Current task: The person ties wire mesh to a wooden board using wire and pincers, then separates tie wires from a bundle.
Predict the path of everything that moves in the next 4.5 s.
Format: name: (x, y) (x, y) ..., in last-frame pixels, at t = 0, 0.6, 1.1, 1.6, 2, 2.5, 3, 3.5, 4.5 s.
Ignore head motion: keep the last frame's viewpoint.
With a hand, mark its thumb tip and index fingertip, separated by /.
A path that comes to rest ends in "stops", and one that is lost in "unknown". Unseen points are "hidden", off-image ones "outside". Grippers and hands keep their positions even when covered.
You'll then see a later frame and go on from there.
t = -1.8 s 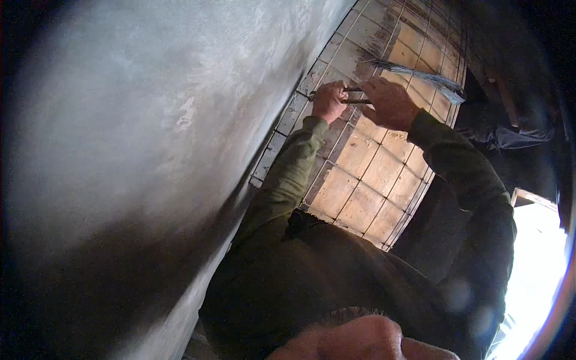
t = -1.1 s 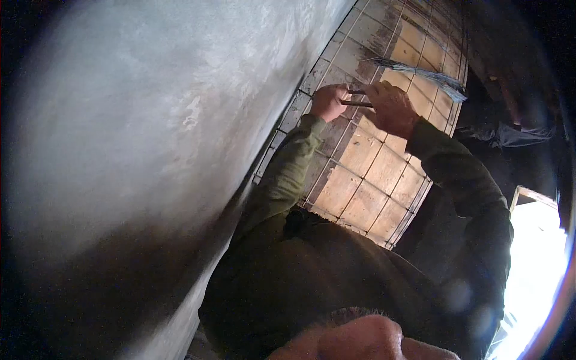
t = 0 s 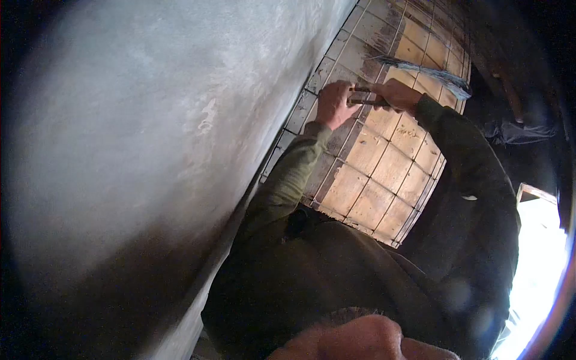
left hand: (360, 99)/(352, 90) (360, 96)/(355, 90) (359, 95)/(353, 83) (352, 98)/(350, 93) (361, 101)/(358, 92) (361, 94)/(356, 88) (352, 100)/(357, 83) (341, 103)/(344, 104) (338, 92)/(348, 87)
right hand: (367, 98)/(369, 98) (371, 104)/(373, 101) (369, 95)/(370, 81) (373, 103)/(378, 86) (374, 105)/(375, 106) (370, 97)/(372, 100) (375, 109)/(373, 92) (377, 107)/(365, 96) (380, 114)/(358, 101)

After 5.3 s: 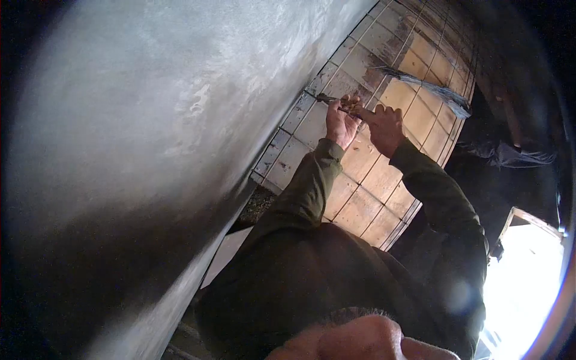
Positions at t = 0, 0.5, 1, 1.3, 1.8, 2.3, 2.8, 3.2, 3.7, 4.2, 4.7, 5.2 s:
metal pincers: (348, 106) (348, 103) (350, 101) (353, 93) (351, 97) (351, 99) (349, 98) (352, 94) (353, 99) (355, 100) (354, 104) (375, 125)
left hand: (338, 100)/(348, 98) (342, 96)/(353, 94) (338, 87)/(346, 87) (339, 80)/(341, 86) (339, 88)/(347, 91) (334, 85)/(343, 89) (343, 85)/(342, 89) (344, 85)/(346, 89) (336, 85)/(345, 90) (333, 92)/(342, 93) (340, 94)/(341, 94) (344, 109)/(346, 109)
right hand: (377, 124)/(357, 107) (375, 109)/(376, 103) (367, 125)/(379, 124) (369, 104)/(372, 86) (370, 112)/(378, 98) (370, 105)/(369, 103) (373, 108)/(373, 95) (367, 105)/(375, 94) (366, 102)/(380, 125) (373, 112)/(379, 124) (372, 114)/(382, 123) (370, 149)/(376, 136)

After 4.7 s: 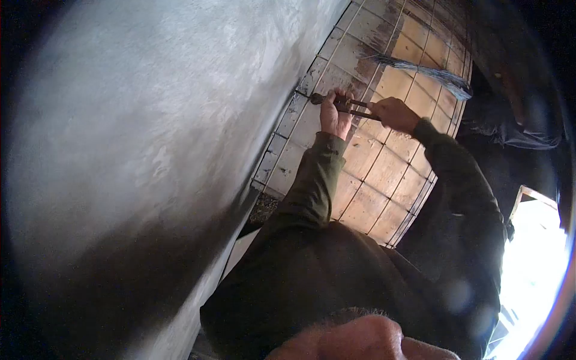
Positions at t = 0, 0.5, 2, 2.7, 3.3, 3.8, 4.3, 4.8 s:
metal pincers: (346, 105) (395, 139) (423, 243) (481, 137) (410, 77) stops
thin piece of tie wire: hidden hidden (374, 165) (332, 114) (353, 97) (356, 62) (346, 59) (334, 61)
left hand: (332, 90)/(333, 90) (337, 109)/(339, 108) (372, 174)/(370, 166) (332, 119)/(332, 116) (350, 96)/(350, 95) (351, 62)/(356, 59) (326, 72)/(320, 64) (323, 70)/(318, 67)
right hand: (368, 110)/(379, 118) (369, 147)/(373, 133) (403, 203)/(399, 191) (438, 123)/(430, 121) (394, 104)/(398, 101) (357, 67)/(357, 68) (357, 60)/(357, 58) (344, 63)/(341, 59)

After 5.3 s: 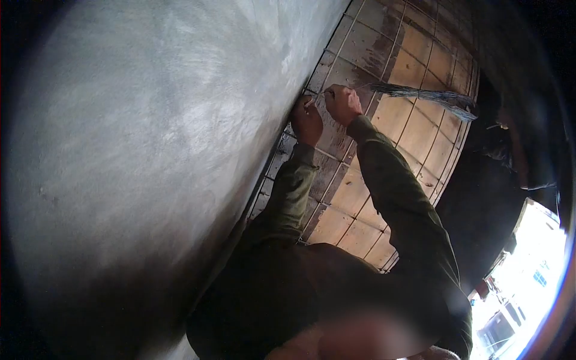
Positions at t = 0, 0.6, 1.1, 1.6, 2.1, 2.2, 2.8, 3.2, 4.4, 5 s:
metal pincers: (379, 199) (379, 199) (379, 199) (379, 199) (379, 199) (379, 199) (379, 199) (378, 197) (345, 103) (337, 113)
thin piece of tie wire: (319, 94) (321, 96) (317, 95) (324, 97) (321, 89) (326, 92) (352, 114) (355, 116) (341, 110) (340, 110)
right hand: (327, 94)/(330, 93) (324, 100)/(327, 98) (320, 96)/(326, 94) (328, 101)/(330, 98) (329, 84)/(332, 83) (333, 96)/(338, 94) (414, 134)/(417, 136) (379, 177)/(388, 163) (354, 97)/(343, 79) (356, 100)/(349, 85)

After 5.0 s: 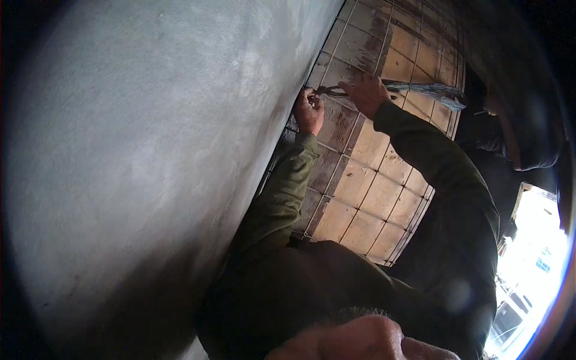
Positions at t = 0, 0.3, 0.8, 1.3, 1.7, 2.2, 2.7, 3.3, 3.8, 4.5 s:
metal pincers: (345, 90) (344, 89) (351, 74) (357, 86) (358, 86) (356, 79) (361, 92) (360, 91) (358, 86) (361, 85)
left hand: (319, 98)/(312, 89) (331, 104)/(324, 87) (350, 79)/(343, 76) (355, 87)/(351, 80) (360, 89)/(356, 80) (356, 86)/(344, 85) (363, 89)/(356, 82) (363, 91)/(358, 85) (355, 91)/(352, 86) (353, 89)/(352, 86)
right hand: (353, 94)/(346, 81) (357, 97)/(359, 92) (353, 77)/(354, 68) (356, 91)/(370, 92) (361, 95)/(377, 90) (361, 85)/(354, 71) (368, 93)/(373, 94) (362, 95)/(368, 100) (369, 95)/(369, 86) (366, 96)/(367, 79)

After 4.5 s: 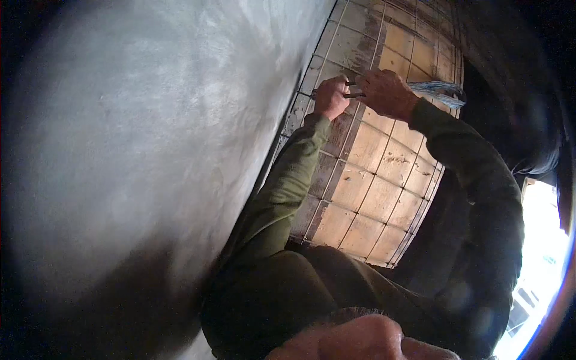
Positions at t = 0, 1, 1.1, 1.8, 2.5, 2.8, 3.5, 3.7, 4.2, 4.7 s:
metal pincers: (350, 90) (350, 96) (348, 94) (361, 148) (377, 192) (380, 197) (399, 208) (403, 218) stops
thin piece of tie wire: hidden hidden hidden hidden (368, 161) (356, 160) (355, 151) (368, 149) (372, 127) (364, 127)
left hand: (346, 93)/(345, 89) (356, 99)/(347, 85) (351, 97)/(346, 84) (335, 135)/(319, 125) (372, 164)/(374, 167) (360, 168)/(357, 166) (348, 146)/(350, 143) (367, 148)/(368, 148) (357, 131)/(355, 123) (345, 113)/(347, 112)
right hand: (358, 100)/(358, 82) (366, 100)/(370, 100) (362, 100)/(368, 86) (373, 170)/(368, 183) (381, 214)/(374, 215) (382, 219)/(372, 218) (395, 224)/(406, 219) (404, 192)/(409, 182) (384, 143)/(381, 140) (372, 141)/(371, 140)

